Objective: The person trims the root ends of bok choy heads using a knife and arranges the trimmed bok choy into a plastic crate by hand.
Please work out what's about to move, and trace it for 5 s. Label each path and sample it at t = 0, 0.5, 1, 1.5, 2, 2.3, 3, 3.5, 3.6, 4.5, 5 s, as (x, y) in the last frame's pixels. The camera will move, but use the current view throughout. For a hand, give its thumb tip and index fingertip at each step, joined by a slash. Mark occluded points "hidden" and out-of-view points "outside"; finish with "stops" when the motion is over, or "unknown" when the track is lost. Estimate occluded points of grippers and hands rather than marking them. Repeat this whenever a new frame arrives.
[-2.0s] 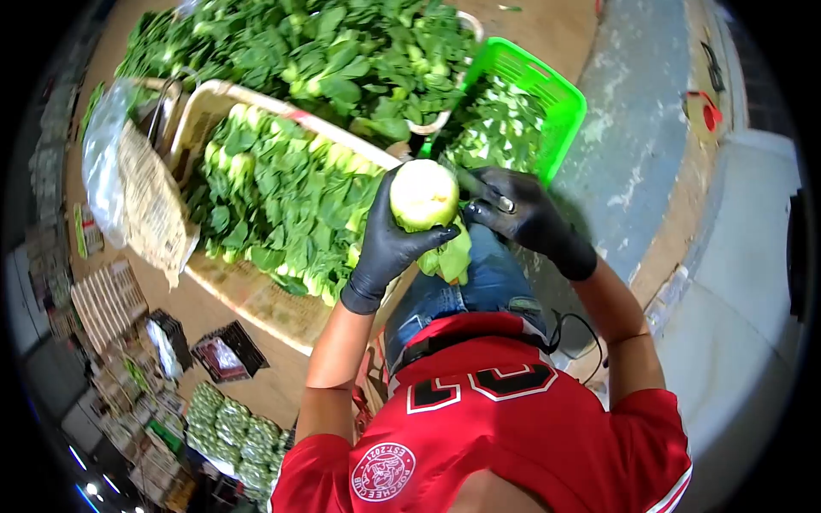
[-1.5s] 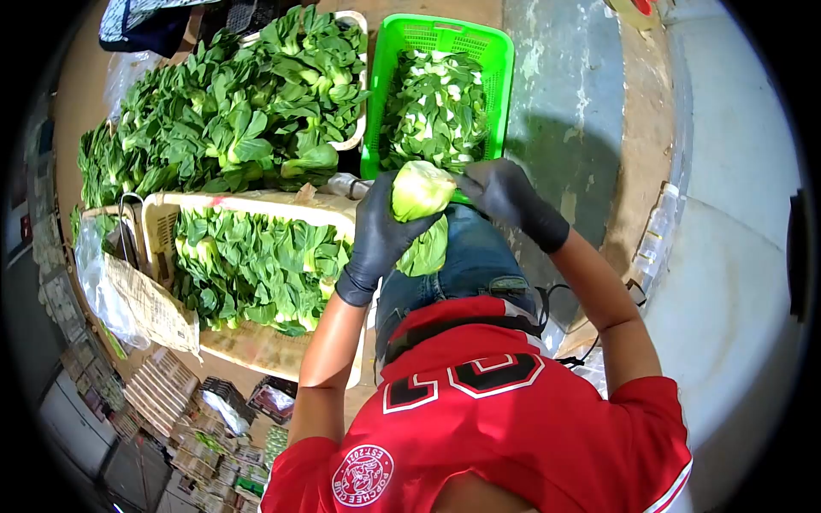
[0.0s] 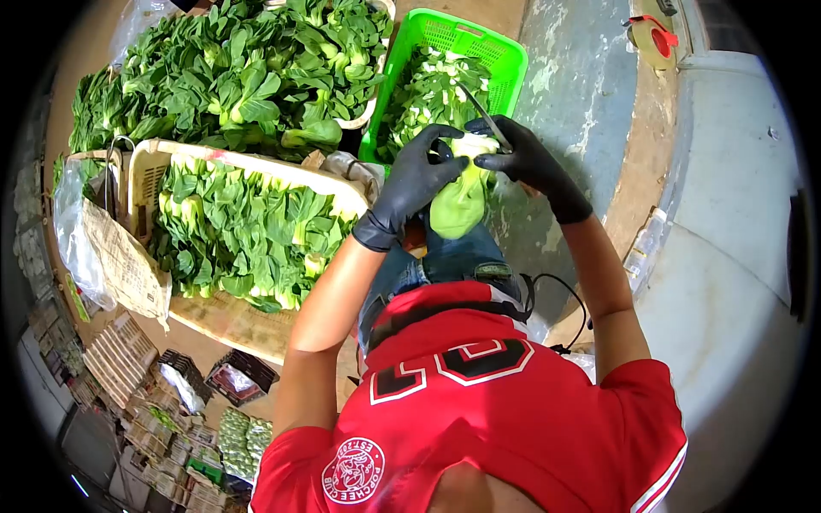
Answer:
knife: (485, 118) (389, 123) (302, 138) (273, 138) (278, 192) (283, 229) (528, 136) (482, 98) (484, 89) (421, 149) (388, 179)
bok choy head: (464, 182) (457, 225) (364, 180) hidden hidden hidden hidden hidden hidden hidden hidden
bok choy head: hidden hidden hidden (189, 211) (188, 222) (259, 220) (459, 189) (383, 178) (306, 150) hidden hidden
printed beige sack: (126, 263) (126, 263) (126, 263) (126, 263) (126, 263) (126, 263) (126, 263) (126, 263) (126, 263) (125, 276) (127, 301)
left hand: (469, 168)/(456, 137) (462, 201)/(452, 173) (298, 222)/(285, 208) (185, 215)/(180, 212) (196, 227)/(175, 223) (281, 229)/(238, 205) (465, 176)/(445, 132) (353, 148)/(361, 132) (263, 134)/(280, 121) (143, 284)/(129, 282) (161, 311)/(158, 307)
right hand: (482, 157)/(479, 127) (467, 211)/(459, 165) (331, 168)/(312, 139) (274, 163)/(287, 161) (327, 206)/(331, 205) (302, 226)/(310, 214) (505, 157)/(510, 150) (476, 124)/(483, 129) (479, 120)/(483, 122) (412, 157)/(421, 156) (383, 187)/(390, 188)

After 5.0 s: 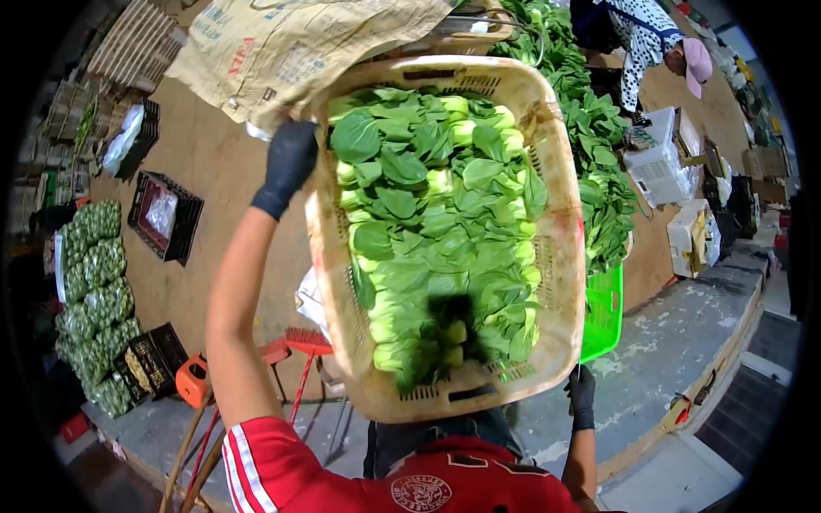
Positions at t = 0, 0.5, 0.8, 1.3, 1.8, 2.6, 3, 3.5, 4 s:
knife: (580, 369) (591, 363) (612, 372) (602, 387) (592, 384) (644, 404) (647, 387) (616, 389) (617, 376)
bok choy head: hidden hidden hidden hidden (498, 294) (626, 411) (628, 407) (637, 413) (653, 238)
printed beige sack: (289, 51) (337, 51) stops
left hand: (315, 137)/(318, 128) (345, 170)/(344, 170) (360, 195)/(355, 181) (359, 176)/(355, 174) (477, 301)/(494, 248) (624, 423)/(634, 397) (629, 418)/(637, 395) (635, 424)/(645, 401) (613, 252)/(607, 231)
right hand: (573, 370)/(570, 372) (581, 372)/(577, 370) (599, 378)/(595, 373) (590, 397)/(587, 392) (587, 393)/(597, 377) (630, 424)/(647, 403) (637, 406)/(643, 401) (606, 404)/(607, 406) (607, 388)/(599, 394)

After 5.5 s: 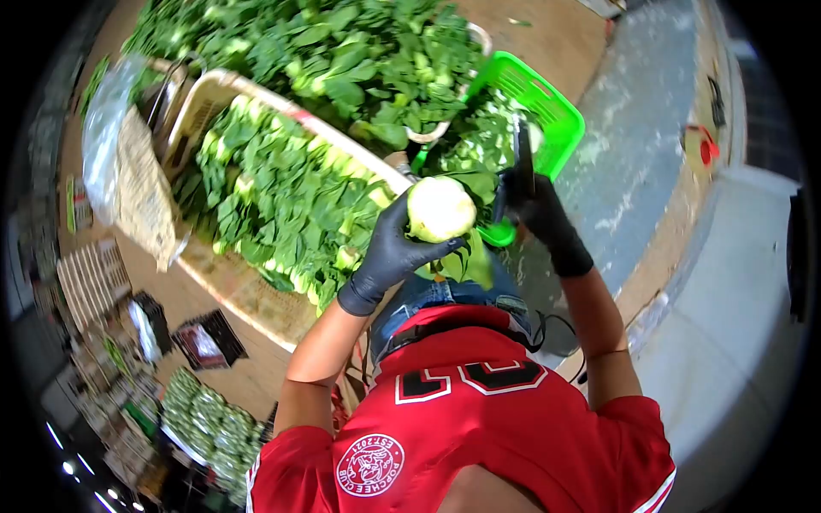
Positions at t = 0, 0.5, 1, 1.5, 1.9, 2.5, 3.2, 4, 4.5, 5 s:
knife: (522, 151) (537, 225) (586, 188) (612, 187) (550, 165) (524, 164) (302, 214) (554, 194) (597, 204) (458, 55)
bok choy head: (444, 221) (528, 218) (553, 225) (573, 249) (459, 245) hidden hidden hidden hidden hidden
bok choy head: hidden hidden hidden hidden hidden hidden (241, 224) (526, 226) (580, 224) (437, 116)
left hand: (457, 244)/(436, 188) (533, 228)/(525, 188) (559, 222)/(551, 173) (554, 179)/(541, 146) (483, 220)/(485, 193) (176, 227)/(162, 218) (256, 242)/(210, 201) (544, 239)/(530, 184) (572, 181)/(556, 157) (235, 218)/(227, 209)
right hand: (494, 189)/(493, 183) (555, 222)/(562, 223) (567, 218)/(576, 185) (589, 221)/(583, 201) (545, 193)/(536, 192) (511, 172)/(520, 158) (305, 232)/(283, 191) (552, 207)/(556, 204) (577, 239)/(591, 187) (453, 78)/(446, 78)

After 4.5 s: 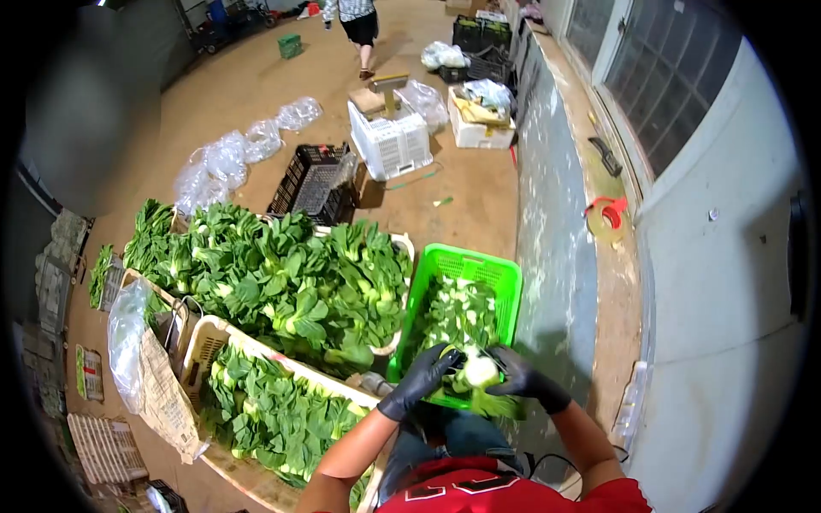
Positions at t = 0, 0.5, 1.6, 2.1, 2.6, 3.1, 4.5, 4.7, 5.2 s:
knife: (493, 359) (363, 296) hidden (413, 367) (487, 334) (438, 404) (444, 355) (432, 361) (419, 375)
bok choy head: (484, 381) (366, 343) hidden hidden hidden hidden hidden hidden hidden
bok choy head: hidden hidden (301, 444) (402, 399) (454, 366) (427, 404) (430, 410) (421, 411) (386, 423)
left hand: (458, 357)/(449, 343) (247, 430)/(240, 422) (298, 455)/(278, 435) (401, 412)/(355, 356) (456, 383)/(436, 327) (438, 409)/(425, 387) (430, 389)/(444, 390) (419, 392)/(436, 393) (378, 405)/(400, 404)
right hand: (486, 392)/(483, 350) (364, 315)/(364, 312) (311, 442)/(284, 414) (409, 410)/(405, 379) (452, 385)/(461, 344) (455, 403)/(462, 394) (449, 388)/(448, 376) (444, 393)/(439, 380) (423, 384)/(421, 373)

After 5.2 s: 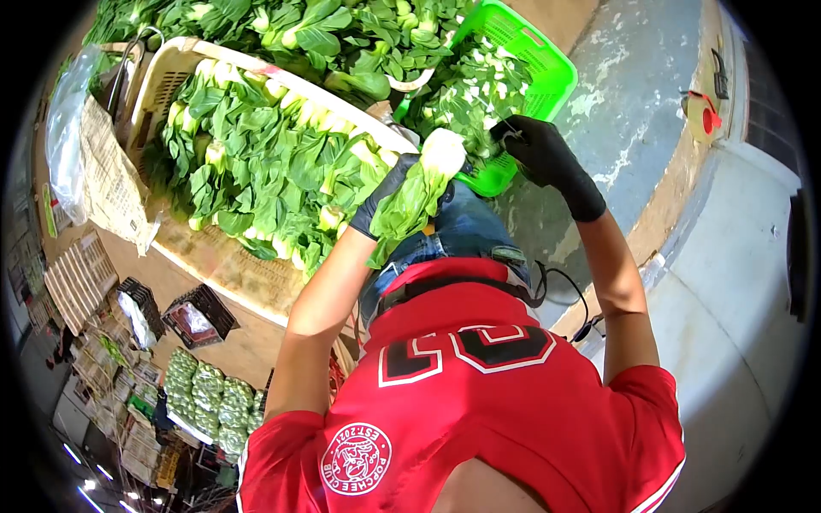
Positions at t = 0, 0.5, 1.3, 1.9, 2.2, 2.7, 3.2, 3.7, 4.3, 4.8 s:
knife: (498, 132) (461, 112) (491, 109) (441, 126) (430, 132) (403, 147) (527, 185) (589, 149) outside (418, 84)
bok choy head: hidden hidden hidden hidden (204, 201) (373, 204) (530, 183) (563, 180) (416, 32) hidden
left hand: (418, 156)/(448, 163) (451, 165)/(444, 146) (204, 141)/(198, 133) (196, 220)/(193, 219) (215, 235)/(192, 230) (405, 227)/(351, 156) (546, 194)/(529, 153) (575, 165)/(562, 131) (235, 200)/(223, 192) (171, 198)/(165, 197)
right hand: (501, 147)/(500, 130) (466, 154)/(471, 131) (487, 145)/(479, 151) (430, 149)/(427, 156) (380, 173)/(368, 168) (398, 218)/(383, 167) (546, 191)/(561, 192) (575, 179)/(585, 148) (442, 7)/(429, 12) (401, 105)/(406, 103)

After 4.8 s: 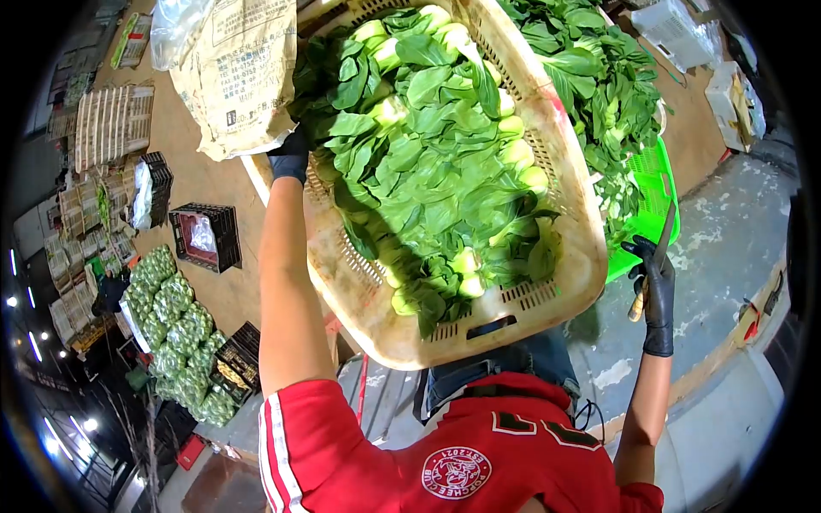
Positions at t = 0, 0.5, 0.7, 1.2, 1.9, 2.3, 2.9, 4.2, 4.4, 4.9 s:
knife: (663, 241) (606, 295) (644, 320) (662, 357) (704, 342) (692, 314) (696, 328) (689, 117) (673, 209) (593, 263)
bok choy head: hidden (397, 200) (569, 284) (639, 322) (645, 338) (626, 341) (655, 343) outside outside hidden
left hand: (297, 119)/(289, 112) (379, 253)/(354, 183) (597, 360)/(631, 281) (662, 364)/(674, 323) (679, 369)/(689, 320) (683, 356)/(684, 319) (682, 352)/(693, 326) (295, 120)/(278, 108) (296, 101)/(281, 88) (424, 199)/(381, 148)
right hand: (645, 248)/(637, 239) (579, 301)/(592, 255) (607, 350)/(637, 291) (669, 364)/(674, 367) (684, 364)/(694, 338) (683, 339)/(695, 324) (675, 350)/(694, 334) (672, 139)/(665, 126) (655, 220)/(650, 215) (587, 262)/(589, 226)

